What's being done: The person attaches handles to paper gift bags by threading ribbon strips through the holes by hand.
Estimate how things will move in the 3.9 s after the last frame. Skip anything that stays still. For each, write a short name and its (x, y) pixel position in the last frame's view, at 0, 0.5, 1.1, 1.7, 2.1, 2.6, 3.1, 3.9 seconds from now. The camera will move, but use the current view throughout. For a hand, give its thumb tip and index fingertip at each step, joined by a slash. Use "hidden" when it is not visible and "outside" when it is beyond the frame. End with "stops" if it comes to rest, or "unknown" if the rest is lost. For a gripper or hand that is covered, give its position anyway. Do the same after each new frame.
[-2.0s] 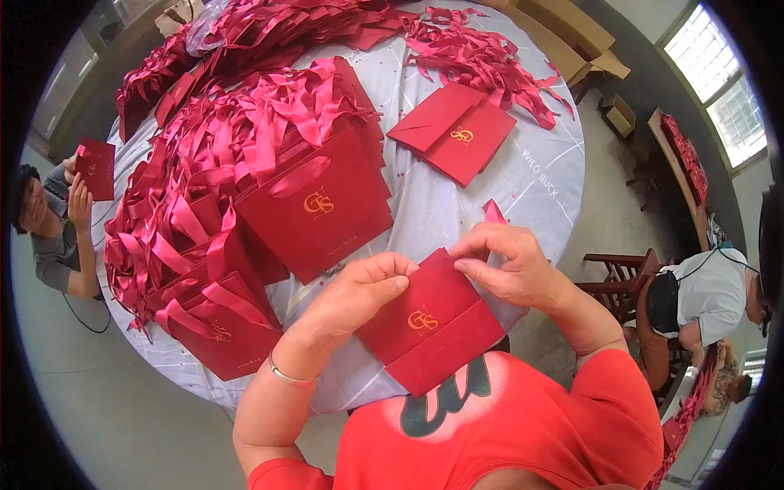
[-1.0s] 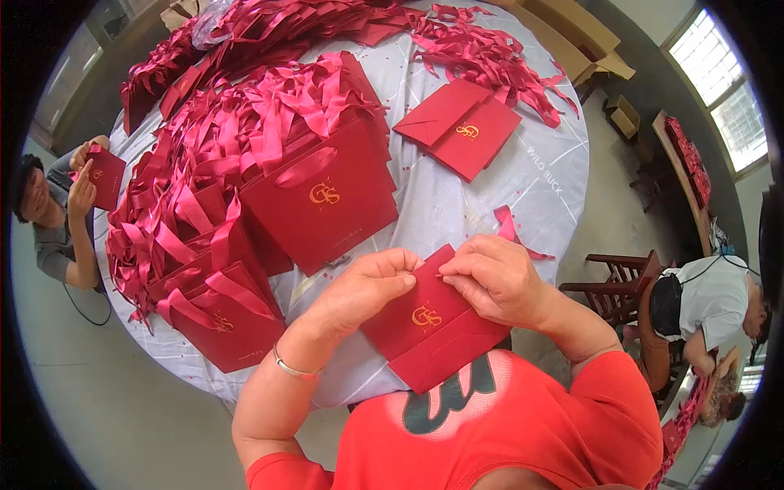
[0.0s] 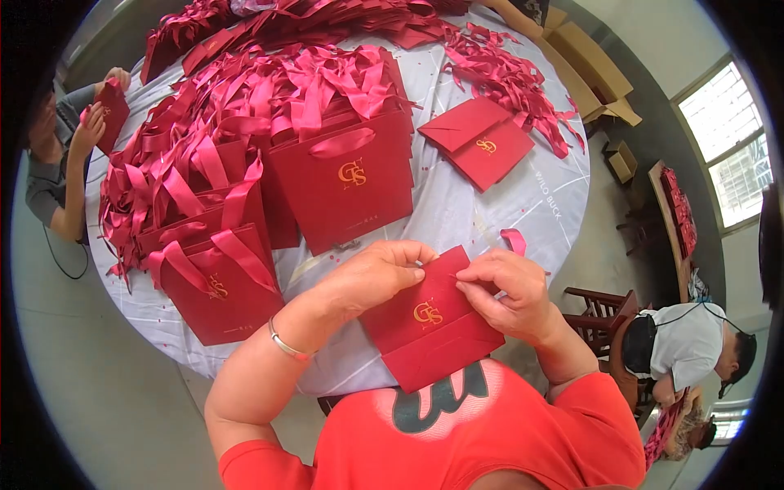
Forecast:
red paper gift bag with gold logo: (432, 318) (432, 319) (432, 327) (444, 336) (442, 331) (436, 326) (437, 326) (439, 332)
pink satin ribbon strip: (514, 241) (513, 241) (472, 263) (496, 280) (487, 289) (465, 289) (485, 294) (472, 291)
left hand: (423, 274)/(443, 272) (423, 275)/(442, 268) (433, 279)/(434, 269) (441, 297)/(433, 277) (439, 292)/(429, 280) (432, 282)/(429, 268) (436, 280)/(427, 271) (428, 278)/(431, 266)
right hand: (467, 283)/(466, 274) (454, 279)/(456, 272) (449, 273)/(452, 266) (443, 289)/(424, 281) (435, 193)/(434, 183) (481, 306)/(491, 296) (516, 327)/(503, 314) (471, 254)/(455, 253)

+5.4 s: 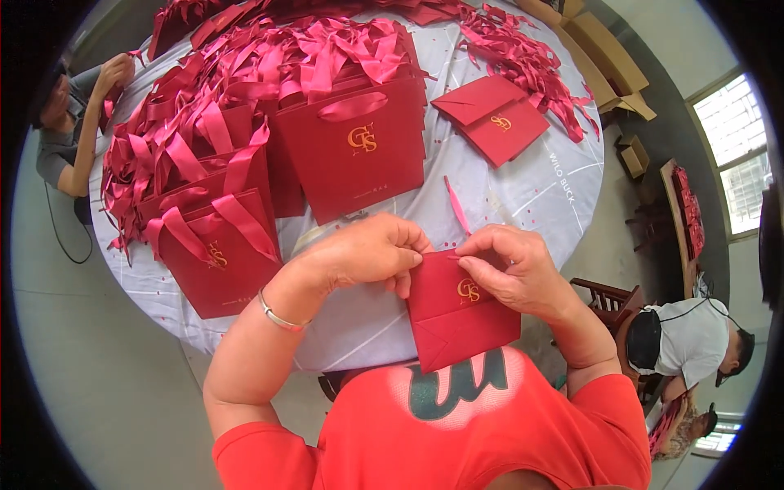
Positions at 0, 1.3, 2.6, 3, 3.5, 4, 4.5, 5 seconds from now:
pink satin ribbon strip: (459, 213) (463, 218) (474, 298) (490, 305) (478, 308) (466, 304) (466, 281) (454, 234)
left hand: (419, 258)/(431, 265) (428, 267)/(436, 271) (428, 272)/(428, 264) (432, 270)/(420, 262) (416, 274)/(409, 260) (429, 289)/(439, 272) (431, 283)/(447, 271) (436, 277)/(441, 267)
right hand: (464, 262)/(465, 252) (455, 279)/(458, 274) (445, 267)/(458, 261) (440, 265)/(421, 258) (428, 262)/(409, 245) (420, 235)/(418, 222) (425, 206)/(423, 197) (438, 195)/(430, 189)

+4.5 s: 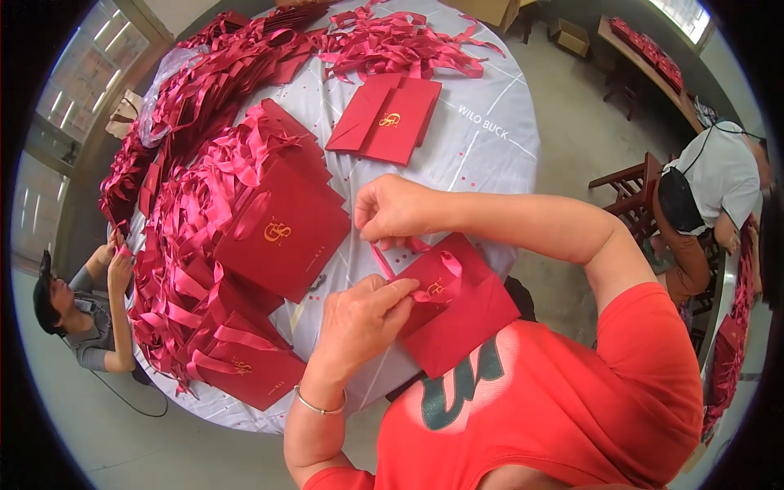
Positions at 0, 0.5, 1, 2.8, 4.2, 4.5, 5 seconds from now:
red paper gift bag with gold logo: (451, 305) (449, 305) (449, 306) (451, 304) (465, 280) (460, 265) (421, 252)
pink satin ribbon strip: (441, 277) (408, 244) (412, 266) (412, 256) (420, 250) (398, 238) (356, 215)
left hand: (404, 300)/(410, 284) (405, 293)/(404, 282) (403, 290)/(395, 276) (407, 286)/(401, 271) (407, 269)/(411, 266) (400, 262)/(379, 249) (355, 248)/(356, 245)
right hand: (366, 240)/(363, 232) (373, 222)/(367, 221) (376, 213)/(374, 210) (452, 219)/(450, 211) (506, 277)/(498, 265) (503, 252)/(496, 233) (468, 278)/(437, 275)

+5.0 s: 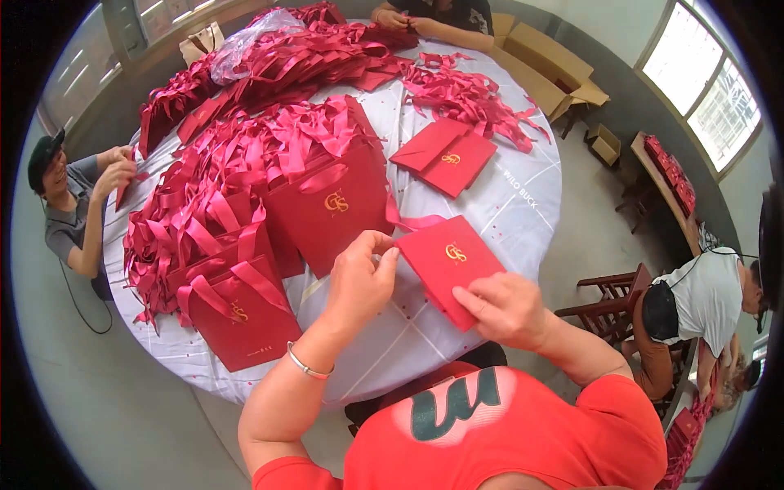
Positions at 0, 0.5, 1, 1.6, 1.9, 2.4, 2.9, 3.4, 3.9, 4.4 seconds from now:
red paper gift bag with gold logo: (452, 267) (437, 309) (439, 309) (436, 311) (436, 311) (436, 311) (436, 311) (436, 311) (436, 317) (437, 317)
pink satin ribbon strip: (407, 219) (407, 232) (401, 236) (395, 227) (395, 227) (395, 227) (395, 227) (395, 227) (405, 234) (405, 234)
pink satin ribbon strip: hidden hidden (480, 122) (457, 200) (421, 264) (449, 249) (458, 204) (475, 221) (473, 230) (469, 223)
left hand: (391, 249)/(390, 247) (411, 279)/(408, 275) (410, 285)/(413, 274) (422, 271)/(428, 267) (415, 258)/(424, 260) (380, 230)/(390, 235) (401, 246)/(412, 247) (408, 268)/(408, 252) (423, 281)/(419, 272) (421, 281)/(415, 274)
right hand: (479, 305)/(461, 290) (451, 355)/(448, 322) (475, 128)/(487, 129) (467, 222)/(457, 210) (459, 308)/(446, 296) (535, 262)/(526, 259) (411, 269)/(395, 238) (483, 226)/(477, 218) (451, 301)/(454, 292) (452, 276)/(455, 269)

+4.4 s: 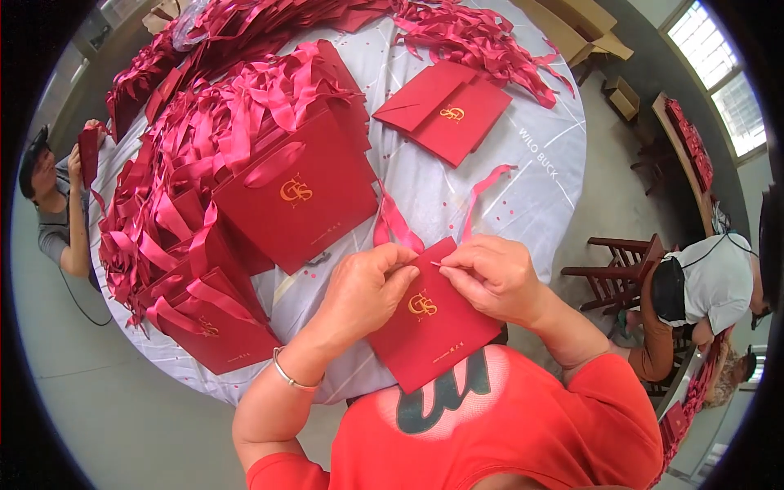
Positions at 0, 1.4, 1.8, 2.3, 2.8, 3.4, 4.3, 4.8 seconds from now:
red paper gift bag with gold logo: (431, 315) (438, 328) stops
pink satin ribbon strip: (391, 220) (393, 233) (392, 237) (391, 237) (390, 234) (382, 236) (386, 239) (386, 231)
pink satin ribbon strip: (475, 203) (470, 279) (473, 279) (456, 253) (453, 253) (480, 288) (468, 241) (423, 221)
left hand: (413, 271)/(407, 260) (422, 285)/(420, 277) (422, 289)/(422, 282) (423, 283)/(419, 273) (423, 279)/(417, 268) (424, 275)/(410, 274) (377, 292)/(389, 283) (370, 278)/(384, 268)
right hand: (451, 268)/(454, 263) (428, 260)/(446, 255) (428, 275)/(439, 273) (395, 184)/(402, 185) (394, 183)/(399, 178) (527, 310)/(514, 281) (502, 233)/(500, 224) (434, 274)/(437, 270)

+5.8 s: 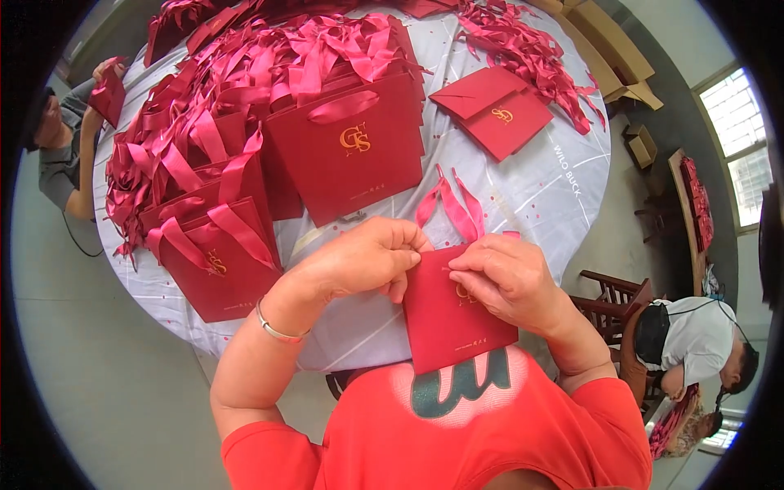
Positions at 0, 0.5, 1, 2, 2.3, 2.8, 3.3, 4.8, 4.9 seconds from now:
red paper gift bag with gold logo: (459, 310) (458, 310) (462, 314) (459, 308) (458, 305) (458, 310) (449, 301) (346, 169) (346, 169)
pink satin ribbon strip: (440, 202) (440, 203) (438, 202) hidden hidden (470, 236) (462, 211) hidden hidden
pink satin ribbon strip: (472, 211) (471, 208) (466, 199) (484, 256) (477, 260) (447, 273) (447, 253) (340, 134) (340, 134)
left hand: (420, 257)/(432, 263) (424, 260)/(428, 266) (417, 262)/(424, 268) (427, 280)/(423, 257) (425, 286)/(432, 264) (432, 289)/(433, 276) (423, 275)/(413, 251) (231, 139)/(177, 115) (214, 136)/(154, 125)
right hand: (457, 276)/(461, 265) (451, 276)/(460, 272) (437, 269)/(445, 259) (435, 265)/(422, 259) (430, 263)/(412, 242) (417, 209)/(421, 189) (461, 170)/(470, 161) (410, 138)/(411, 98) (427, 145)/(433, 106)

